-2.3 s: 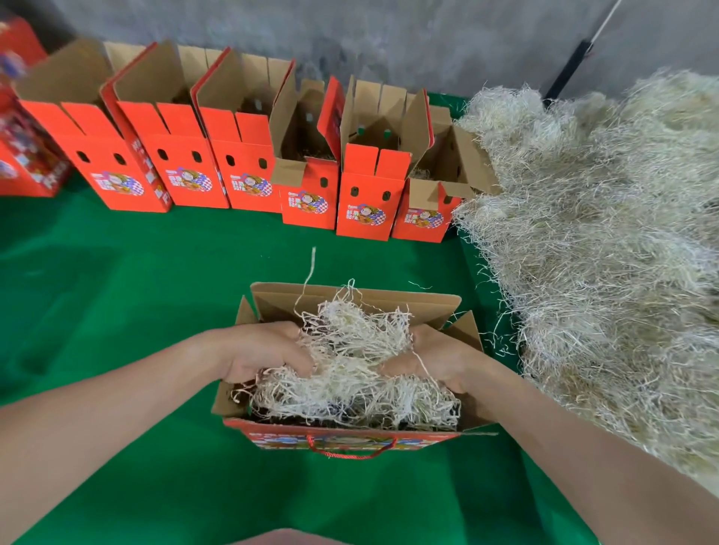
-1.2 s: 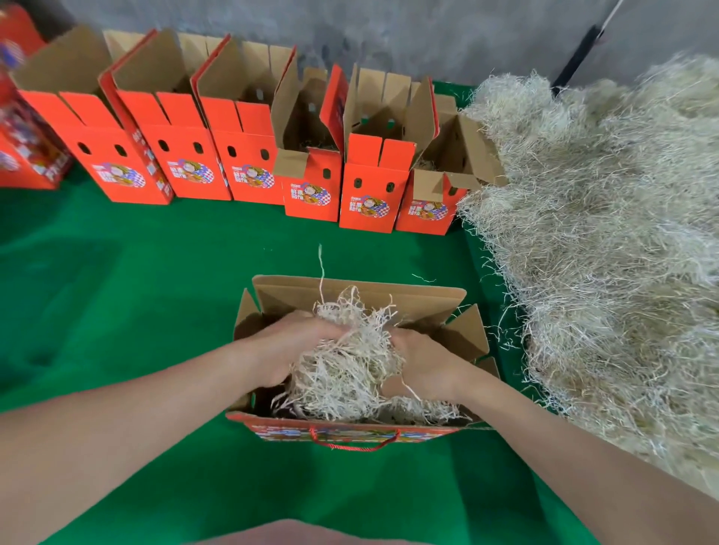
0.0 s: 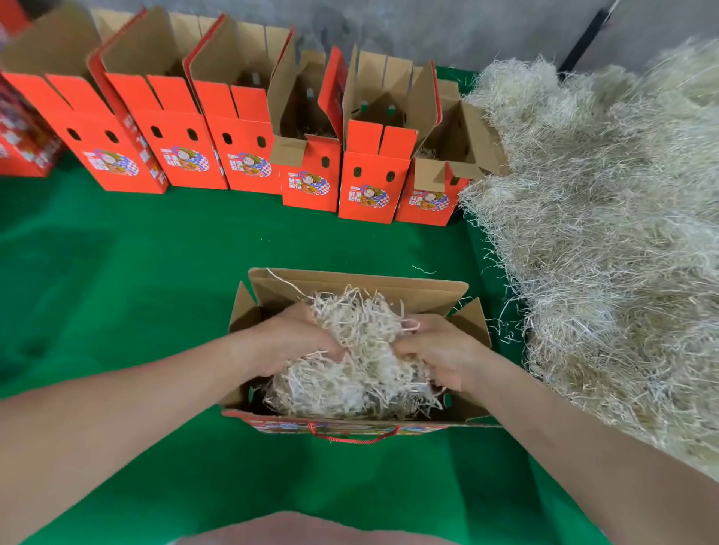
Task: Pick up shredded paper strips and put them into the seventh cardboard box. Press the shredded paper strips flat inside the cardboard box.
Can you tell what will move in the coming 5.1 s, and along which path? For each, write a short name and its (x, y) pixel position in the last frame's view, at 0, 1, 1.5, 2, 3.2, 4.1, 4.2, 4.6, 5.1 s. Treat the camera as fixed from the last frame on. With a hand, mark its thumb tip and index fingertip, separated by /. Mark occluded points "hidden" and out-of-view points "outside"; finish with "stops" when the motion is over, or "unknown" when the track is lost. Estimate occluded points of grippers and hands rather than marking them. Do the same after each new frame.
bunch of shredded paper strips: (354, 360) (351, 382) (351, 384) (362, 387) (350, 389) (342, 383) (333, 385) (338, 384) (330, 383)
left hand: (349, 360)/(311, 315) (298, 357)/(301, 363) (306, 378)/(296, 376) (316, 391)/(336, 386) (308, 354)/(307, 361) (294, 380)/(308, 380) (299, 372)/(301, 371) (317, 397)/(310, 383) (285, 394)/(282, 385)
right hand: (385, 360)/(382, 341) (380, 362)/(381, 362) (382, 371)/(383, 372) (396, 369)/(386, 362) (390, 361)/(391, 363) (383, 371)/(377, 370) (362, 374)/(358, 374) (330, 392)/(330, 384) (354, 386)/(358, 390)

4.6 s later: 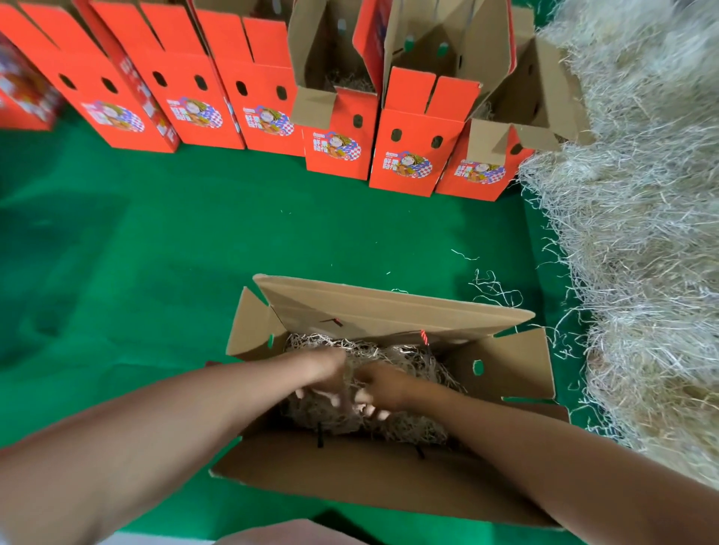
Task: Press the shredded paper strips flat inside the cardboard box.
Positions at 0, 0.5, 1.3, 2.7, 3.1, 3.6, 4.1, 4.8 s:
bunch of shredded paper strips: (362, 391) (353, 389) (349, 385) (365, 382) (357, 375) (362, 399) (355, 393) (357, 393)
left hand: (337, 405)/(331, 388) (303, 401)/(300, 386) (274, 402)/(287, 386) (340, 417)/(363, 408) (366, 416)/(391, 410) (328, 357)/(330, 367) (290, 375)/(295, 370) (283, 378)/(316, 353)
right hand: (353, 400)/(352, 388) (379, 395)/(383, 400) (387, 423)/(378, 416) (435, 434)/(398, 418) (398, 396)/(387, 374) (416, 372)/(402, 362) (389, 411)/(372, 402) (427, 406)/(400, 386)

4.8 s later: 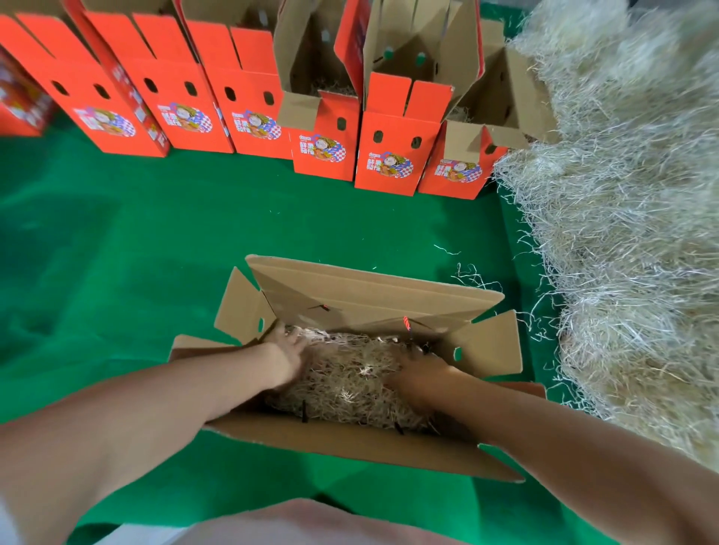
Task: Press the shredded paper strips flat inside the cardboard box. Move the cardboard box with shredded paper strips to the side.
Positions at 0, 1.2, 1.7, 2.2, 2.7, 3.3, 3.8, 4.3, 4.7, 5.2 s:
red cardboard fruit box: (357, 369) (354, 341) (374, 310) (363, 296) (370, 272) (87, 178) (102, 145) (111, 162) (68, 118) (94, 116)
bunch of shredded paper strips: (346, 380) (362, 360) (362, 329) (357, 309) (353, 282) (43, 187) (56, 142) (70, 170) hidden hidden
left hand: (274, 366)/(306, 344) (339, 284)/(341, 244) (333, 289)/(298, 226) (366, 319)/(305, 251) (322, 289)/(310, 213) outside (9, 134)/(4, 97) (29, 166)/(18, 137) (56, 109)/outside (78, 124)/(61, 110)
right hand: (412, 389)/(387, 373) (405, 237)/(402, 229) (442, 300)/(442, 288) (439, 269)/(431, 272) (440, 273)/(421, 257) (144, 183)/(152, 149) (125, 140)/(131, 100) (168, 130)/(152, 134) (63, 74)/(99, 56) (108, 89)/(89, 78)

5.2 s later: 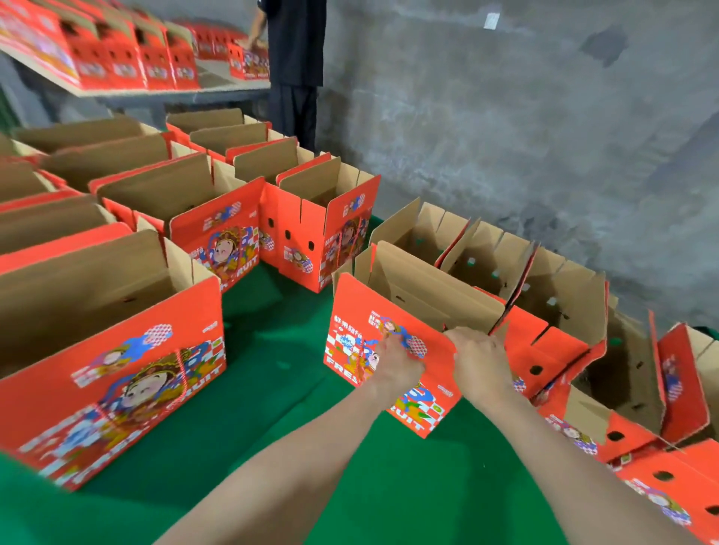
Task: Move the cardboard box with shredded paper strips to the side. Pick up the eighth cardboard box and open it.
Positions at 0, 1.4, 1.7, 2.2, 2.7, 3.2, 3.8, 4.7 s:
left hand: (421, 363)/(403, 337) outside outside outside outside outside outside outside
right hand: (462, 352)/(446, 334) (492, 511)/(492, 481) outside outside outside outside outside outside

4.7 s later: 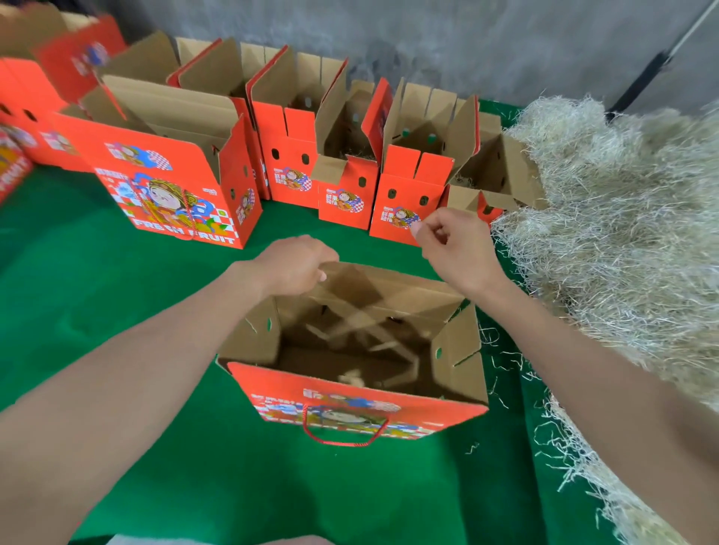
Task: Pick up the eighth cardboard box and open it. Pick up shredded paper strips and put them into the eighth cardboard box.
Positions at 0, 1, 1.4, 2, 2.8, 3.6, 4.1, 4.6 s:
red cardboard fruit box: (357, 354) (331, 315) (359, 346) (373, 375) stops
bunch of shredded paper strips: hidden hidden hidden hidden outside (690, 246) outside (706, 192)
left hand: (326, 273)/(322, 277) (331, 340)/(343, 341) (343, 391)/(389, 388) (469, 289)/(443, 285) outside (713, 250)/(667, 198) outside outside/(710, 164)
right hand: (414, 222)/(424, 243) (360, 396)/(367, 406) (505, 294)/(491, 313) (545, 299)/(550, 287) outside outside outside outside

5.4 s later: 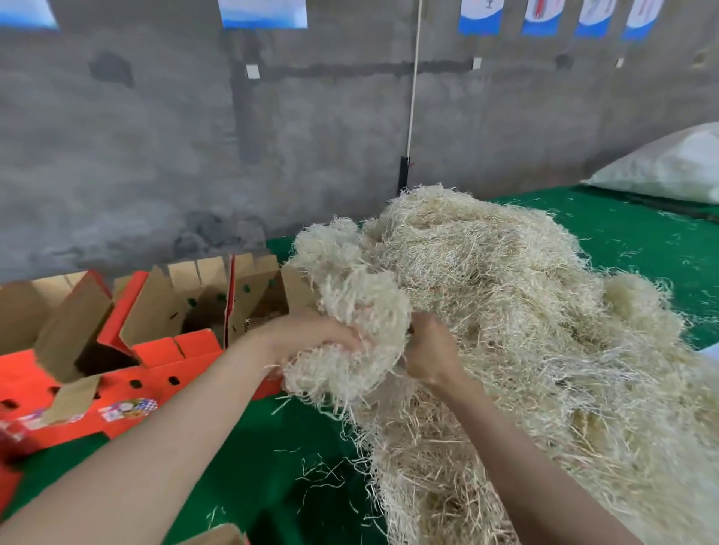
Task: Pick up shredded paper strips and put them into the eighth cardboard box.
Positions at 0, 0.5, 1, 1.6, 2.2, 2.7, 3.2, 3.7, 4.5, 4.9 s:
bunch of shredded paper strips: (351, 335) (365, 300) (153, 260) outside outside outside outside outside outside outside
left hand: (370, 350)/(376, 348) (335, 323)/(353, 255) (158, 287)/(138, 263) outside outside outside outside outside outside outside
right hand: (401, 340)/(392, 322) (366, 342)/(388, 332) (408, 370)/(410, 328) (3, 484)/outside outside outside outside outside outside outside

